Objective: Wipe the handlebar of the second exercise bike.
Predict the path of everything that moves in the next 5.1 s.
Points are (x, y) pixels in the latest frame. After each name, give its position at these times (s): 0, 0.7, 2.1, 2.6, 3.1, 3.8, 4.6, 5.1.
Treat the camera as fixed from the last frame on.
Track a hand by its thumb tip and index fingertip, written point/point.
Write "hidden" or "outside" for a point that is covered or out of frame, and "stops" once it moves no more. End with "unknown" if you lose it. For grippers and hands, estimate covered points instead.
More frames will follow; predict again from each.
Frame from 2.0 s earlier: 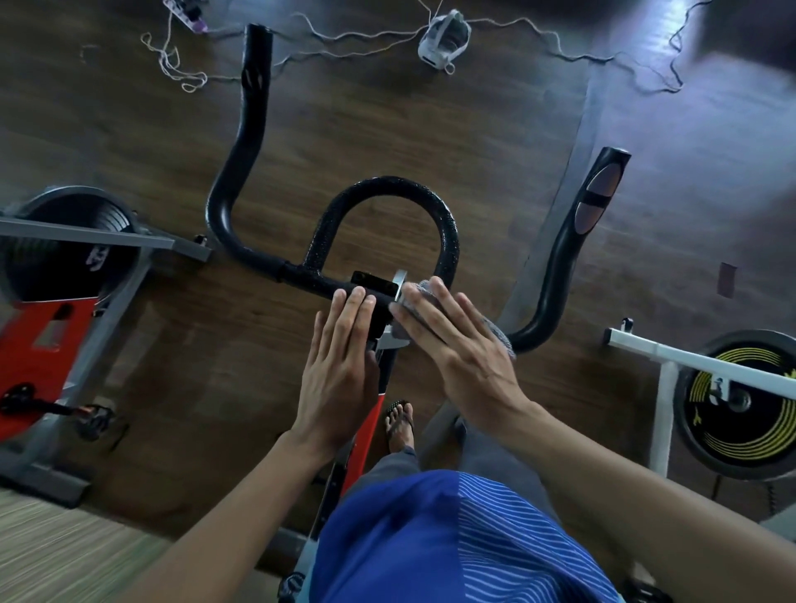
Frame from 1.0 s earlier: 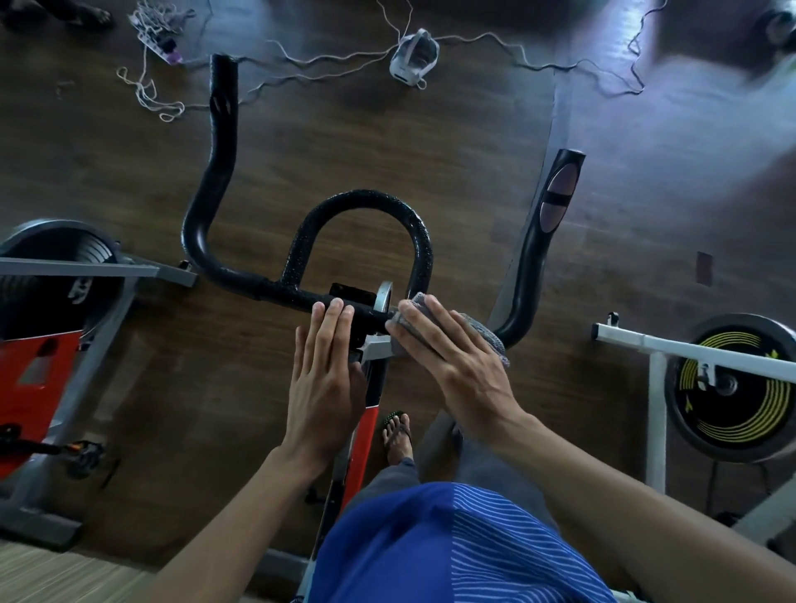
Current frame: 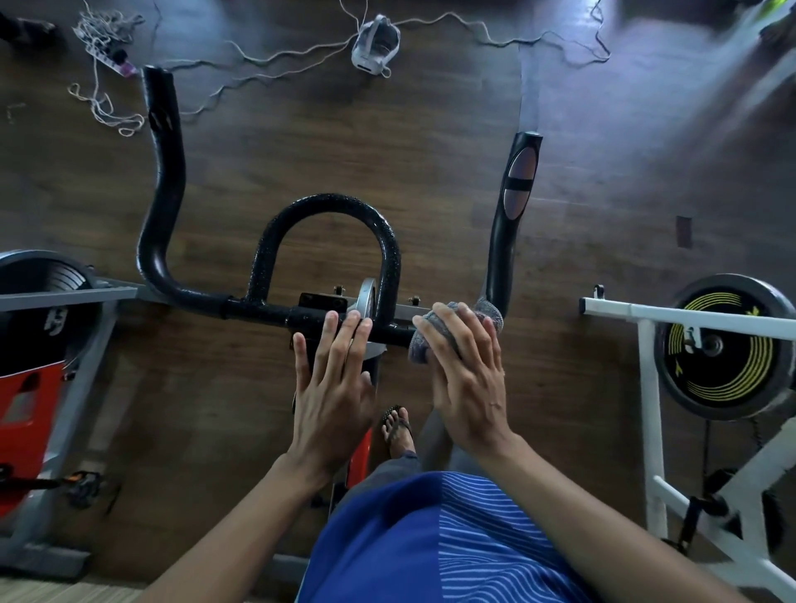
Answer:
gray cleaning cloth: (455, 329) (449, 329) (436, 341) (467, 334) (492, 331) (502, 293) (502, 225) (523, 176)
left hand: (361, 370)/(357, 319) (464, 338)/(430, 311) (439, 353)/(430, 327) (482, 341)/(463, 317) (453, 366)/(441, 343) (466, 345)/(453, 320) (502, 314)/(473, 303) (504, 305)/(477, 293)
right hand: (434, 351)/(427, 317) (490, 322)/(468, 308) (486, 311)/(462, 309) (522, 322)/(508, 310) (477, 369)/(458, 337) (500, 305)/(480, 287) (497, 257)/(491, 252) (513, 206)/(501, 190)

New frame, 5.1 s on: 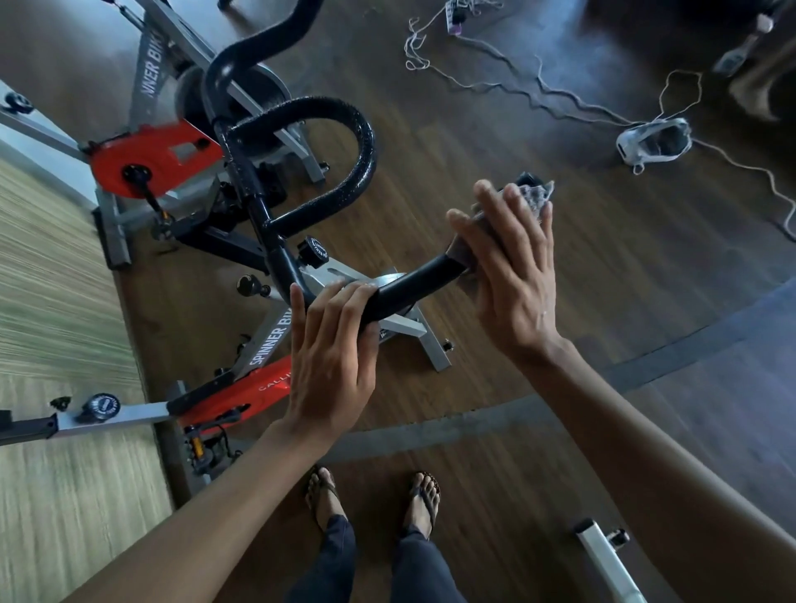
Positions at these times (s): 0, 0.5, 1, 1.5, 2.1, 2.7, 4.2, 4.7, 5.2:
gray cleaning cloth: (500, 224) (509, 207) (435, 267) (416, 272) (389, 279) (379, 193) (492, 213) (442, 268) (422, 291)
left hand: (371, 322)/(364, 287) (372, 321)/(364, 284) (346, 326)/(341, 293) (325, 309)/(316, 285) (343, 315)/(313, 309) (352, 269)/(321, 276) (528, 196)/(529, 205) (557, 182)/(531, 232) (449, 263)/(421, 287)
right hand: (467, 245)/(460, 212) (462, 242)/(452, 206) (393, 309)/(371, 268) (370, 295)/(362, 280) (380, 267)/(316, 254) (358, 203)/(295, 221) (466, 208)/(460, 253) (425, 271)/(418, 307) (404, 296)/(385, 329)

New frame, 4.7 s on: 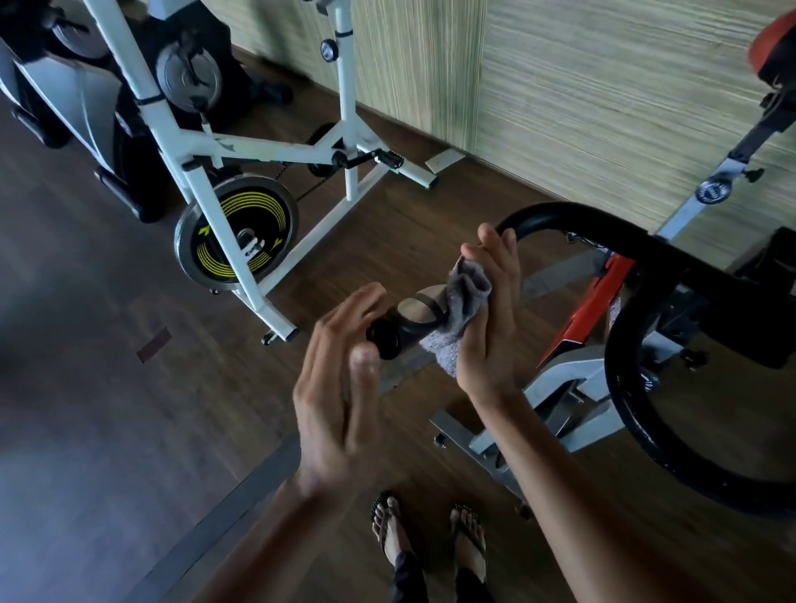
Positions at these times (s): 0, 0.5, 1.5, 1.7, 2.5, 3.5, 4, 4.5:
gray cleaning cloth: (459, 308) (469, 285) (565, 225) (593, 218) (587, 219) (442, 355) (401, 332) (399, 318)
left hand: (362, 330)/(377, 293) (448, 263)/(466, 247) (511, 252)/(541, 194) (511, 252)/(539, 193) (509, 250)/(535, 200) (415, 278)/(441, 316) (398, 292)/(448, 306) (405, 290)/(447, 300)
right hand: (473, 283)/(462, 249) (481, 258)/(482, 228) (582, 223)/(616, 193) (599, 226)/(629, 197) (587, 228)/(613, 189) (486, 357)/(504, 312) (413, 331)/(397, 342) (419, 302)/(391, 355)

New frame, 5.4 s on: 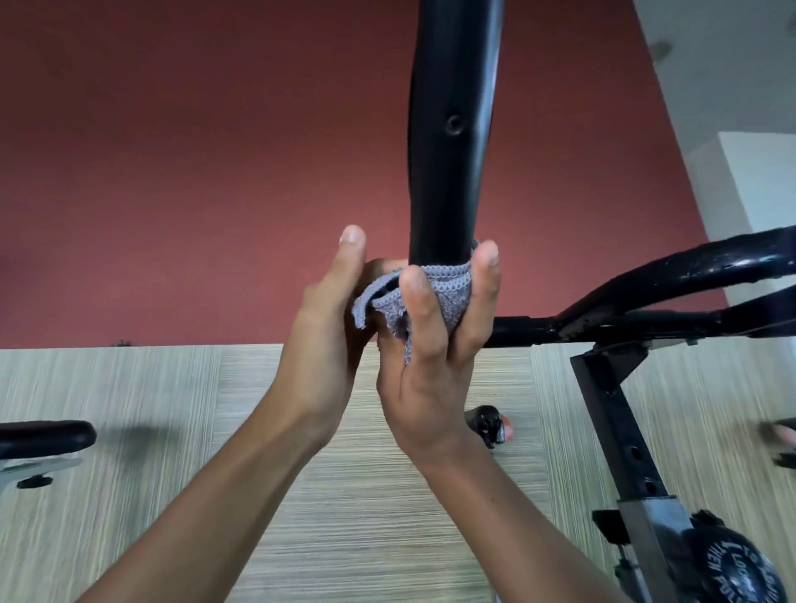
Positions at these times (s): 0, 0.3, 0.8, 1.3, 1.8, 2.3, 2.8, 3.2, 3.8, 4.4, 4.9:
gray cleaning cloth: (425, 296) (429, 326) (459, 327) (492, 324) (502, 315) (470, 240) (607, 96) (596, 217) (526, 297) (544, 302) (623, 276)
left hand: (356, 236)/(445, 268) (349, 268)/(433, 289) (360, 297)/(425, 299) (382, 310)/(438, 285) (383, 236)/(464, 277) (406, 207)/(432, 209) (478, 146)/(496, 130) (479, 273)/(488, 293) (495, 319)/(504, 339) (489, 344)/(497, 340) (507, 337)/(508, 322)
right hand: (393, 292)/(431, 263) (399, 320)/(394, 304) (486, 342)/(407, 325) (521, 352)/(437, 330) (523, 361)/(465, 288) (494, 252)/(467, 219) (647, 65)/(593, 119) (590, 207)/(577, 227) (522, 288)/(538, 300) (562, 307)/(549, 292) (618, 258)/(615, 290)

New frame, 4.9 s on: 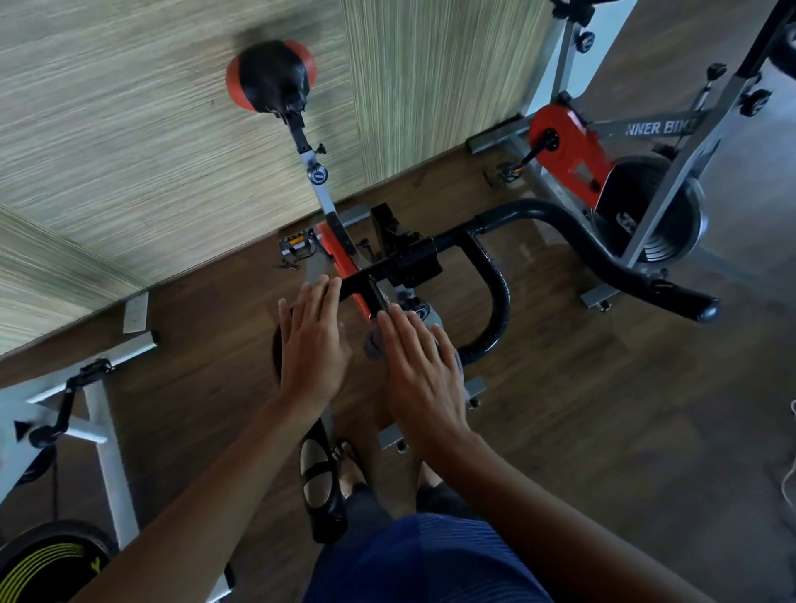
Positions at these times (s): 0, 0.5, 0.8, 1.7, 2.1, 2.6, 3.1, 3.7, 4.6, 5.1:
gray cleaning cloth: (396, 338) (419, 355) (458, 349) (473, 345) (472, 335) (469, 275) (456, 264) (465, 233) (408, 254) (405, 255)
left hand: (332, 322)/(328, 276) (365, 330)/(372, 284) (391, 357)/(399, 315) (428, 356)/(416, 331) (427, 354)/(415, 329) (424, 353)/(414, 327) (423, 354)/(416, 326) (355, 303)/(345, 275) (355, 301)/(349, 274) (358, 296)/(350, 272)
right hand: (389, 370)/(393, 320) (426, 366)/(429, 330) (460, 356)/(453, 327) (486, 338)/(475, 314) (488, 314)/(491, 278) (470, 266)/(478, 229) (462, 259)/(470, 215) (472, 239)/(467, 203) (408, 286)/(396, 244) (409, 274)/(406, 238)

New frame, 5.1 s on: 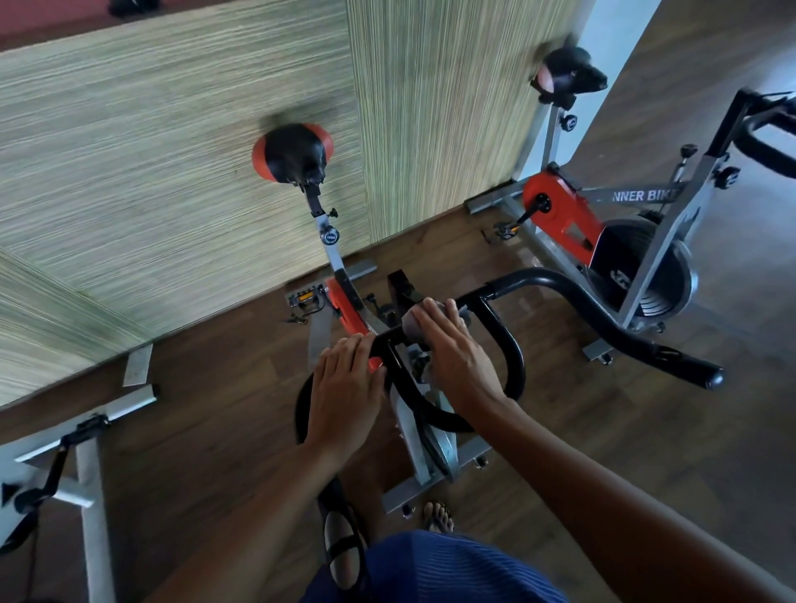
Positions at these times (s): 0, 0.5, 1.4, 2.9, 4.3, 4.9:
gray cleaning cloth: (423, 322) (417, 325) (423, 442) (423, 419) (477, 424) (507, 420)
left hand: (379, 361)/(369, 336) (381, 361)/(369, 337) (354, 361)/(374, 330) (355, 374)/(393, 343) (437, 410)/(438, 387) (491, 424)/(466, 404)
right hand: (428, 341)/(423, 305) (416, 356)/(406, 313) (418, 454)/(439, 423) (426, 423)/(450, 408) (485, 418)/(482, 385) (514, 398)/(494, 367)

